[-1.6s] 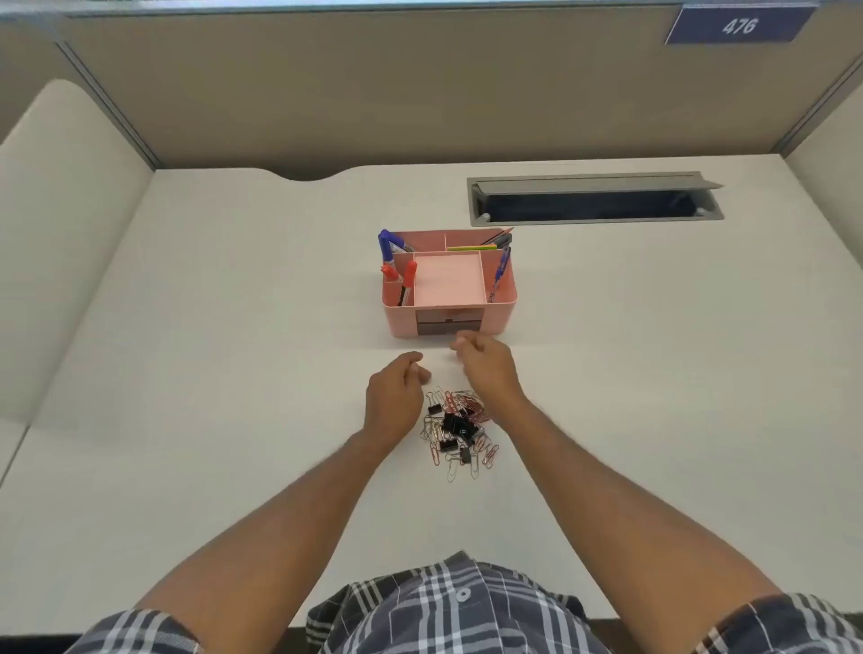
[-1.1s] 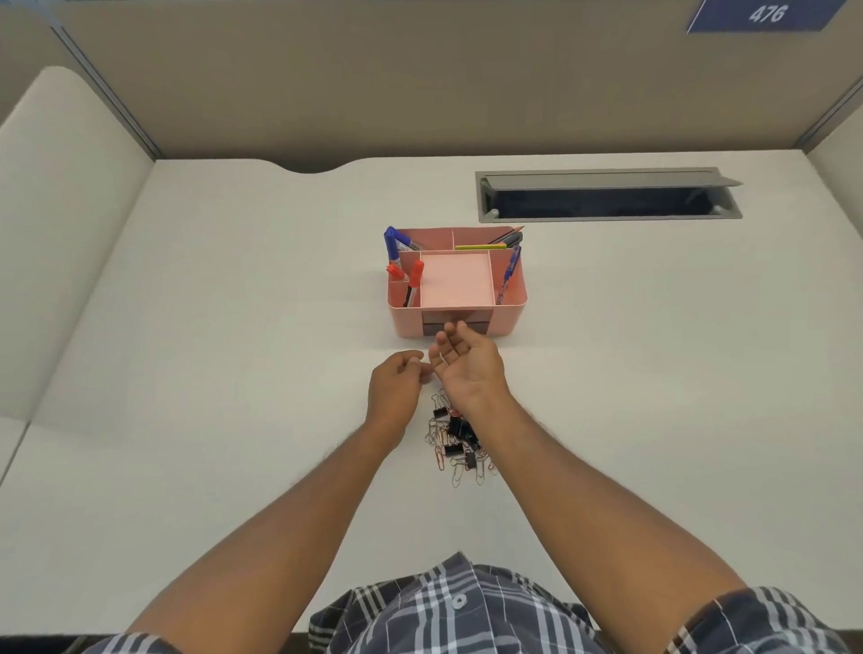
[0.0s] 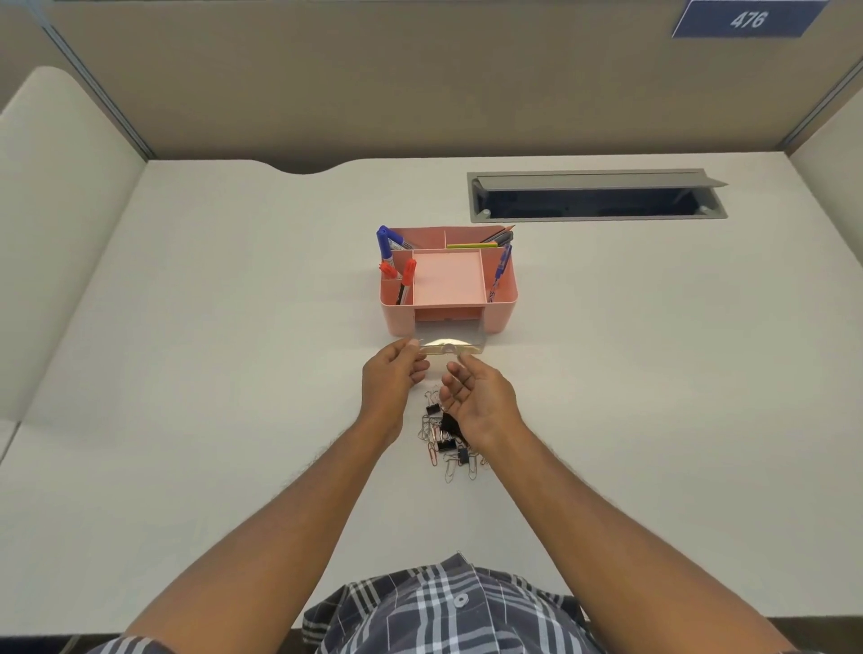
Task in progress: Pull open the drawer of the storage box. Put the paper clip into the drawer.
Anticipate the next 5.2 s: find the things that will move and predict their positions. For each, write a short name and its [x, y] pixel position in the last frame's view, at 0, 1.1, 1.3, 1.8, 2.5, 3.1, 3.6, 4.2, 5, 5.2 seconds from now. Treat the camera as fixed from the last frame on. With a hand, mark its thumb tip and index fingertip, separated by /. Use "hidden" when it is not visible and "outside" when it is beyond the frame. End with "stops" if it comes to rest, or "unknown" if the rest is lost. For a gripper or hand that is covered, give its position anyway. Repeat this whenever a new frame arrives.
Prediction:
few red and white paper clips: hidden hidden hidden [448, 402] [453, 358] [457, 332] stops
left hand: [414, 343]/[423, 347] [423, 378]/[422, 361] [436, 398]/[439, 379] [428, 397]/[432, 401] [414, 369]/[422, 374] [421, 325]/[435, 322] [414, 347]/[420, 340] [439, 391]/[441, 383] [425, 407]/[436, 402] [414, 404]/[432, 387]
right hand: [457, 357]/[450, 357] [491, 384]/[483, 369] [458, 392]/[463, 386] [458, 398]/[455, 400] [462, 360]/[458, 362] [476, 321]/[458, 313] [487, 345]/[477, 334] [505, 392]/[485, 379] [483, 401]/[478, 404] [492, 396]/[477, 400]

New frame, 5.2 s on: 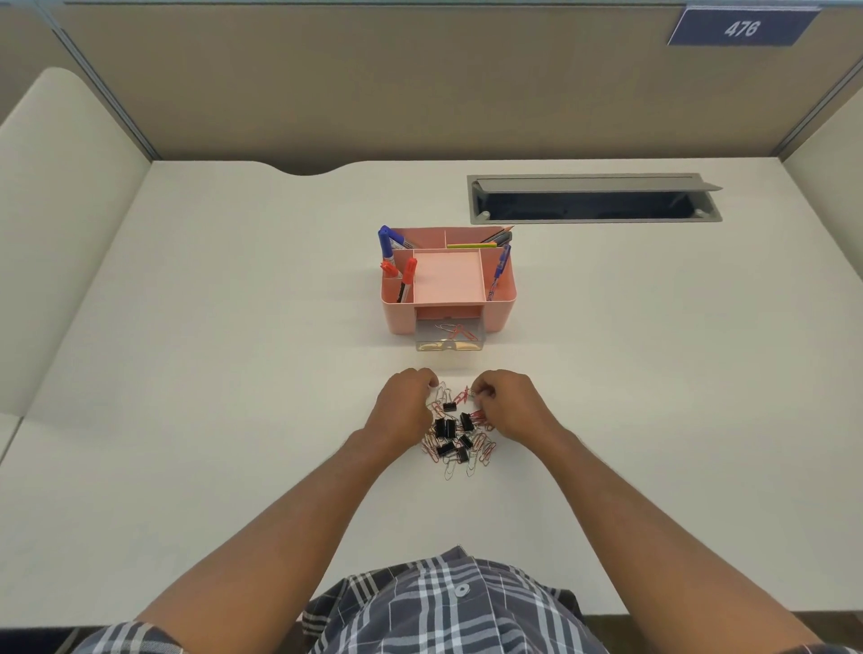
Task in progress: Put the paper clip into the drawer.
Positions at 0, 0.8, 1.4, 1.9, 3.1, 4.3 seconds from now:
tangled red and white paper clips: [464, 395] [462, 389] [457, 380] [454, 380] [448, 361] [445, 333]
left hand: [414, 401]/[432, 385] [427, 390]/[432, 393] [435, 382]/[444, 365] [451, 381]/[455, 384] [444, 368]/[450, 374] [419, 355]/[433, 351]
right hand: [491, 393]/[475, 397] [476, 386]/[468, 385] [471, 380]/[465, 378] [464, 379]/[459, 378] [468, 366]/[458, 357] [499, 344]/[488, 337]

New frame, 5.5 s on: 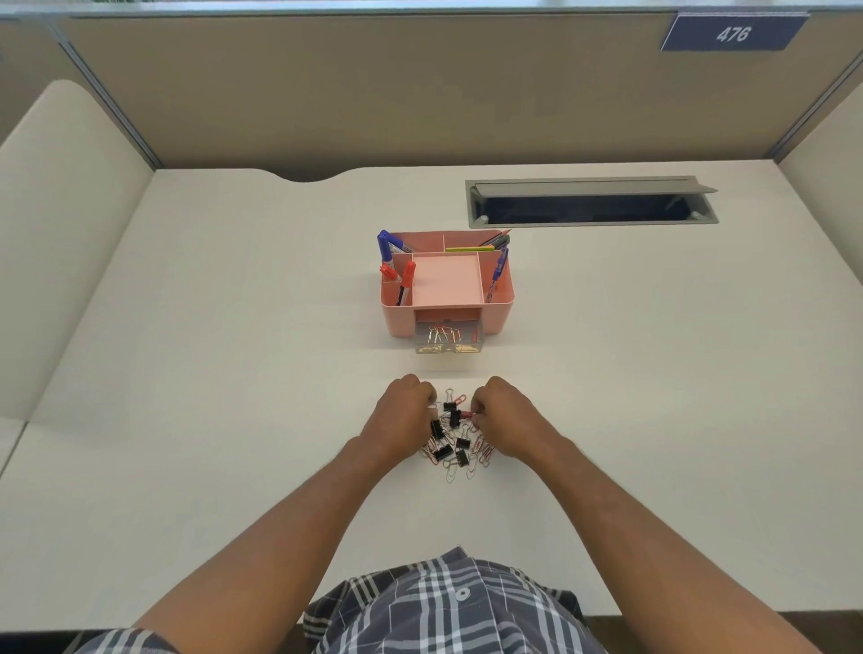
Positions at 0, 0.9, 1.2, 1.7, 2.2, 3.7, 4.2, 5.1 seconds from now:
small bunch of red paper clips: [469, 415] hidden hidden hidden [469, 393] [452, 335] [452, 335] hidden
red paper clip: hidden hidden hidden hidden hidden [452, 356] [470, 382] [459, 329]
left hand: [432, 404]/[432, 400] [425, 400]/[419, 409] [420, 406]/[420, 416] [421, 398]/[426, 401] [429, 388]/[434, 386] [430, 391]/[436, 389] [417, 395]/[410, 385] [420, 373]/[412, 361]
right hand: [477, 411]/[477, 415] [464, 406]/[463, 406] [473, 410]/[467, 411] [478, 412]/[467, 417] [471, 394]/[472, 390] [473, 389]/[457, 359] [481, 386]/[481, 390] [470, 325]/[461, 317]

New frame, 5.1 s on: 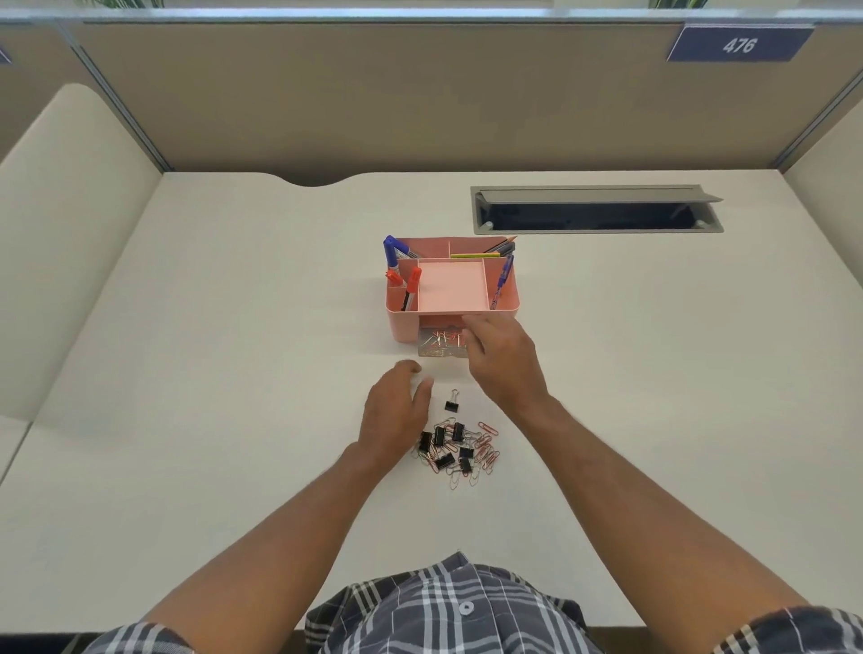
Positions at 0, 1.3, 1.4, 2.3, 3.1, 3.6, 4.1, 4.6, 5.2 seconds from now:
black binder clip: [440, 437] [418, 406] [418, 402] hidden hidden [420, 404] hidden hidden hidden
black binder clip: [458, 433] [487, 400] stops
few colored paper clips: hidden hidden hidden [461, 434] [475, 415] [459, 326] [456, 340] hidden hidden
left hand: [424, 379]/[416, 367] [414, 423]/[416, 404] [412, 418]/[413, 402] [437, 428]/[443, 433] [435, 409]/[439, 421] [439, 332]/[446, 336] [446, 426]/[442, 420] [440, 424]/[437, 434] [430, 415]/[443, 408]
right hand: [475, 331]/[466, 323] [492, 409]/[492, 404] [495, 410]/[493, 403] [480, 434]/[473, 435] [475, 420]/[477, 419] [476, 328]/[463, 326] [480, 441]/[483, 425] [482, 433]/[472, 440] [473, 419]/[457, 413]

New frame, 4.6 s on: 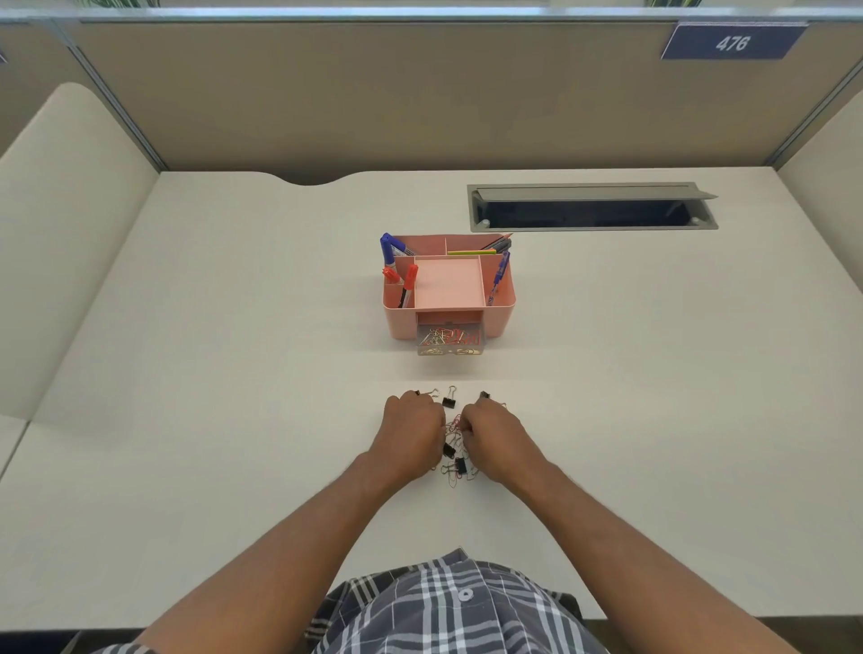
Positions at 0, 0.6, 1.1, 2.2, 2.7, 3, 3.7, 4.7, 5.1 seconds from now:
few red paper clips: [458, 422] [454, 414] hidden [450, 336] [454, 338] [454, 338] hidden hidden hidden
left hand: [437, 420]/[434, 430] [427, 411]/[440, 405] [434, 420]/[435, 425] [448, 421]/[444, 423] [438, 415]/[443, 420] [433, 411]/[438, 412] [429, 411]/[437, 406] stops
right hand: [479, 428]/[469, 435] [471, 415]/[455, 409] [472, 420]/[460, 424] [466, 324]/[452, 319] [483, 428]/[491, 431] [477, 431]/[478, 432] [474, 433]/[472, 429] [484, 430]/[487, 440] [487, 431]/[482, 439]

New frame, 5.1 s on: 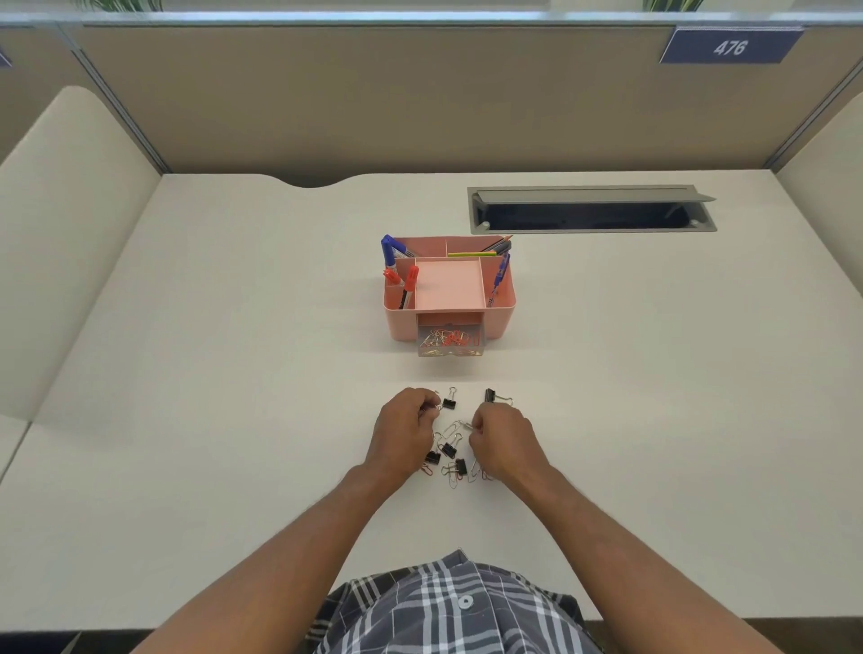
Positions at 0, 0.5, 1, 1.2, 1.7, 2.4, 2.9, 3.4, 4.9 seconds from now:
black binder clip: hidden [418, 436] [418, 437] [417, 437] [405, 410] hidden hidden hidden hidden
black binder clip: [449, 450] [449, 450] [449, 450] [449, 451] [473, 421] hidden hidden hidden hidden
few pale paper clips: [465, 426] [455, 329] [454, 337] hidden hidden hidden hidden hidden hidden
left hand: [429, 409]/[438, 402] [438, 328]/[443, 327] [418, 404]/[427, 391] [405, 451]/[416, 426] [403, 423]/[401, 408] [410, 466]/[424, 436] [415, 451]/[419, 446] [404, 447]/[410, 442] [396, 427]/[416, 415]
right hand: [487, 432]/[482, 440] [471, 327]/[461, 331] [452, 414]/[447, 410] [449, 453]/[450, 445] [477, 424]/[473, 415] [452, 447]/[449, 434] [456, 434]/[454, 436] [466, 435]/[456, 433] [449, 410]/[447, 417]

